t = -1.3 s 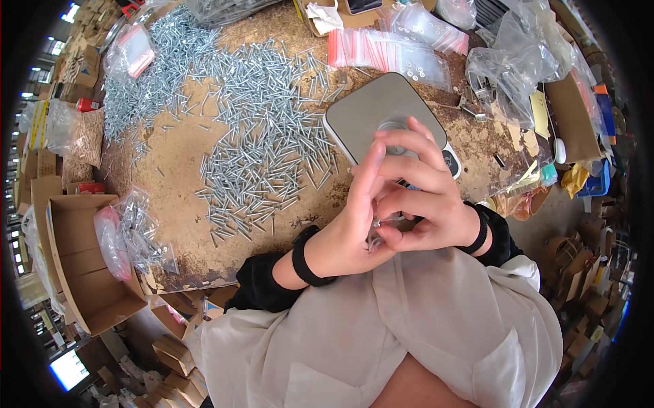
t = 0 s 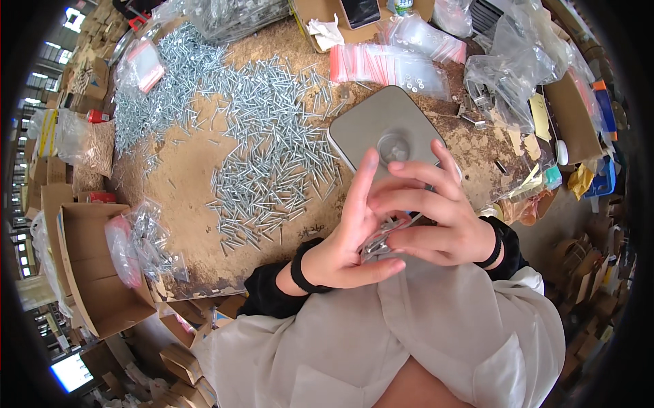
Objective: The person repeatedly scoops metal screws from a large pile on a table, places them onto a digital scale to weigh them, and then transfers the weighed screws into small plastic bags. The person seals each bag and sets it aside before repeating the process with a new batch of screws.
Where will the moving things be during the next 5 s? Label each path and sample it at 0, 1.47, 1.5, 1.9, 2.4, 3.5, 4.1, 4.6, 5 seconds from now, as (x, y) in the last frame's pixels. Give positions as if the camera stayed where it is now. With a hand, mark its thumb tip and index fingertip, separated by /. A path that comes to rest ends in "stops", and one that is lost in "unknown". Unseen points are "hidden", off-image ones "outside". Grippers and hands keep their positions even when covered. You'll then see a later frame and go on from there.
small filled bag of screws: (386, 237) (295, 216) (263, 212) hidden hidden hidden hidden hidden hidden
small clear plastic cup: (394, 146) (394, 146) (394, 146) (394, 146) (394, 146) (394, 146) (394, 146) (394, 146) (325, 181)
handful of silver screws: hidden hidden hidden hidden hidden hidden (282, 149) (291, 146) (318, 172)
left hand: (403, 260)/(370, 145) (247, 224)/(259, 213) (218, 223)/(230, 212) (167, 205)/(144, 193) (269, 179)/(265, 146) (291, 152)/(282, 138) (286, 157)/(285, 141) (301, 149)/(296, 134) (312, 164)/(307, 151)
right hand: (397, 238)/(402, 238) (428, 228)/(440, 221) (428, 226)/(440, 218) (425, 219)/(433, 215) (434, 213)/(442, 211) (423, 203)/(429, 201) (423, 169)/(423, 155) (386, 184)/(375, 132) (332, 195)/(323, 155)

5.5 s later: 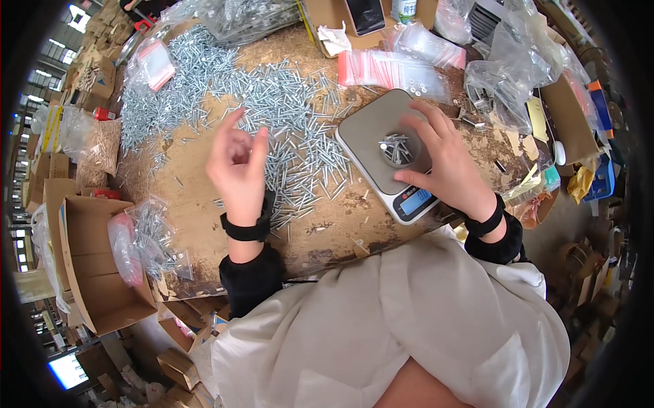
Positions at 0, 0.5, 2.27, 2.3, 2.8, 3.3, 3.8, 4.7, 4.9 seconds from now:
left hand: (260, 130)/(243, 109) (256, 142)/(253, 134) (312, 144)/(315, 137) (313, 144)/(316, 137) (326, 146)/(329, 138) (329, 148)/(331, 139) (327, 151)/(328, 142) (386, 152)/(376, 137) (390, 149)/(382, 134)
right hand: (403, 170)/(407, 120) (494, 147)/(493, 124) (483, 140)/(484, 131) (483, 139)/(484, 131) (484, 145)/(481, 134) (480, 152)/(481, 136) (500, 167)/(502, 156) (505, 162)/(502, 154) (495, 158)/(490, 152)

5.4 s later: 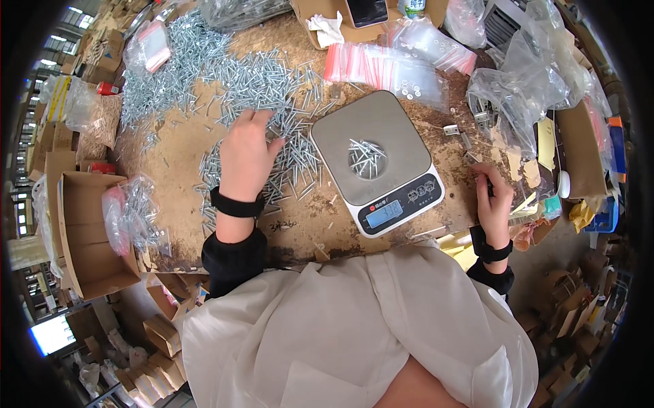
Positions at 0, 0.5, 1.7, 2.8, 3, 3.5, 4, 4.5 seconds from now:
small silver metal bracket: (471, 158) (467, 165) (358, 162) stops
small clear zip bag: hidden hidden (418, 84) (371, 140) (372, 156) (373, 164) (379, 174) (357, 171)
left hand: (276, 129)/(272, 112) (361, 143)/(360, 122) (304, 131)/(301, 126) (351, 164)/(348, 153) (353, 168)/(351, 151) (363, 176)/(354, 160) (375, 206)/(354, 198) (365, 197)/(367, 198)
right hand: (482, 175)/(476, 167) (470, 177)/(464, 172) (422, 92)/(437, 86) (387, 143)/(401, 142) (393, 154)/(402, 153) (396, 164)/(409, 164) (384, 193)/(375, 182) (380, 207)/(372, 200)

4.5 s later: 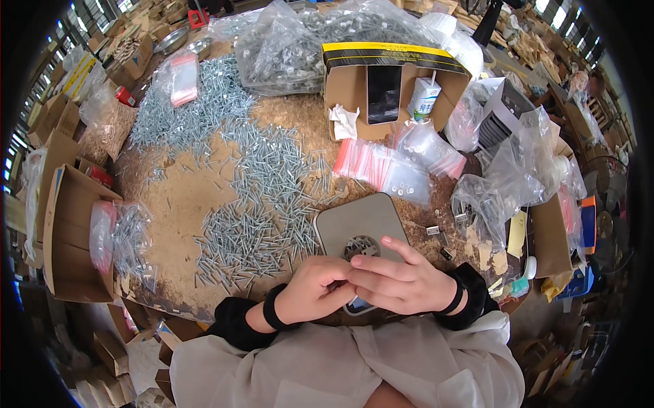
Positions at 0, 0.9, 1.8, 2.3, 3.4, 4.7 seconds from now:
small clear plastic cup: (361, 250) (361, 250) (376, 256) (383, 273) (379, 234) (380, 232)
handful of silver screws: (360, 248) (360, 248) (373, 250) hidden (343, 263) hidden
small silver metal bracket: (355, 254) (355, 254) (378, 257) hidden hidden hidden
small clear zip bag: (355, 262) (323, 252) (349, 259) (358, 275) (342, 262) (379, 291)
left hand: (357, 283)/(358, 284) (345, 270)/(342, 237) (359, 274)/(361, 237) (385, 295)/(391, 250) (365, 277)/(362, 215) (366, 292)/(364, 286)
right hand: (368, 292)/(363, 286) (383, 281)/(365, 236) (382, 273)/(369, 214) (375, 294)/(371, 229) (379, 255)/(371, 219) (370, 294)/(380, 284)

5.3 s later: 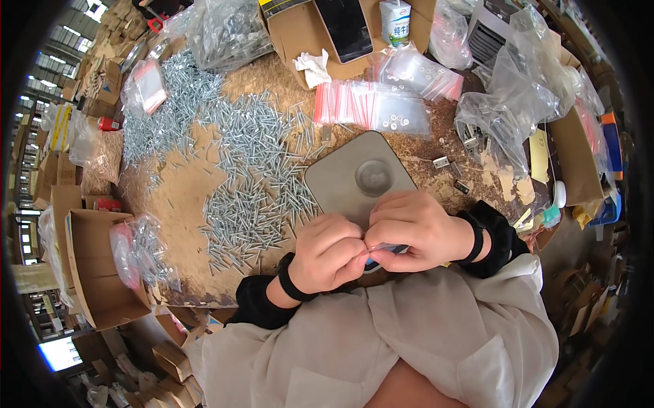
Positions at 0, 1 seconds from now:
small clear zip bag: (381, 251) (309, 259)
left hand: (371, 252)/(360, 247) (268, 258)/(267, 253)
right hand: (371, 251)/(378, 245) (415, 273)/(429, 265)

